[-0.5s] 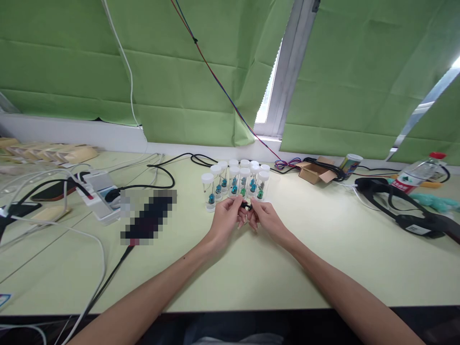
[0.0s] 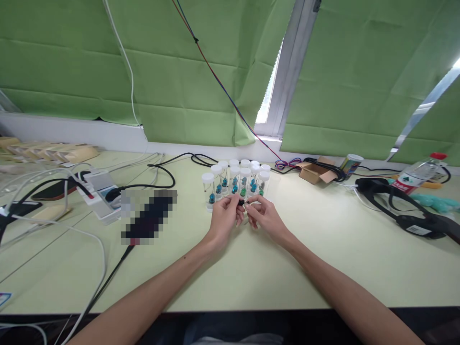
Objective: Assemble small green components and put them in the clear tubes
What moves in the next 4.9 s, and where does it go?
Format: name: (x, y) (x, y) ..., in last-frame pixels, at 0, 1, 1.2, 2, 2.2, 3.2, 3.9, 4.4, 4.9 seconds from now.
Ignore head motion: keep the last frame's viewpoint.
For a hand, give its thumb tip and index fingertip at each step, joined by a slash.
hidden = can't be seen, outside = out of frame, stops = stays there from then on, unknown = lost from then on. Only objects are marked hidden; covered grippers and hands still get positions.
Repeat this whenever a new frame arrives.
right hand: (245, 204)/(248, 206) (250, 197)/(251, 218) (250, 197)/(250, 214) (247, 201)/(250, 213) (248, 200)/(251, 216) (245, 204)/(248, 210) (246, 201)/(248, 211) (247, 202)/(247, 214) (249, 198)/(250, 219)

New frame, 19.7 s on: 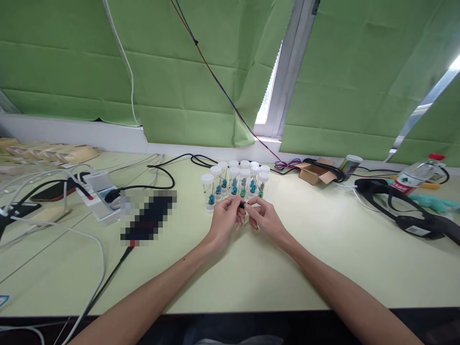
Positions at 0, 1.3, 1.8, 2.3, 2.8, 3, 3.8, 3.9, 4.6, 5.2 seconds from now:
right hand: (245, 205)/(248, 210) (247, 203)/(249, 216) (250, 199)/(252, 223) (250, 199)/(251, 214) (246, 204)/(249, 217) (249, 201)/(250, 222) (246, 205)/(248, 209) (245, 207)/(247, 208) (250, 200)/(250, 223) (245, 207)/(248, 212)

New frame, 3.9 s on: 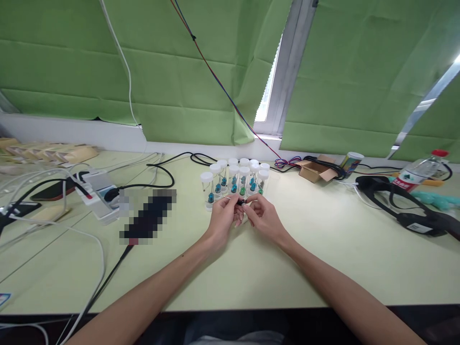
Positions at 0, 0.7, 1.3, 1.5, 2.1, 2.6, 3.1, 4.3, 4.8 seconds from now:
small dark green component with thin cord: (241, 201) (246, 205) (241, 204) (244, 205) (241, 204) (244, 205) (242, 201) (241, 201) (242, 213)
left hand: (243, 193)/(243, 203) (247, 196)/(246, 205) (245, 195)/(244, 204) (245, 195)/(245, 206) (244, 195)/(244, 204) (246, 195)/(246, 206) (246, 192)/(244, 203) (250, 200)/(245, 204) (245, 216)/(246, 223)
right hand: (244, 205)/(247, 206) (250, 198)/(250, 221) (244, 205)/(248, 210) (246, 202)/(252, 216) (244, 203)/(249, 211) (247, 201)/(250, 216) (245, 205)/(248, 212) (257, 192)/(255, 205) (255, 194)/(253, 203)

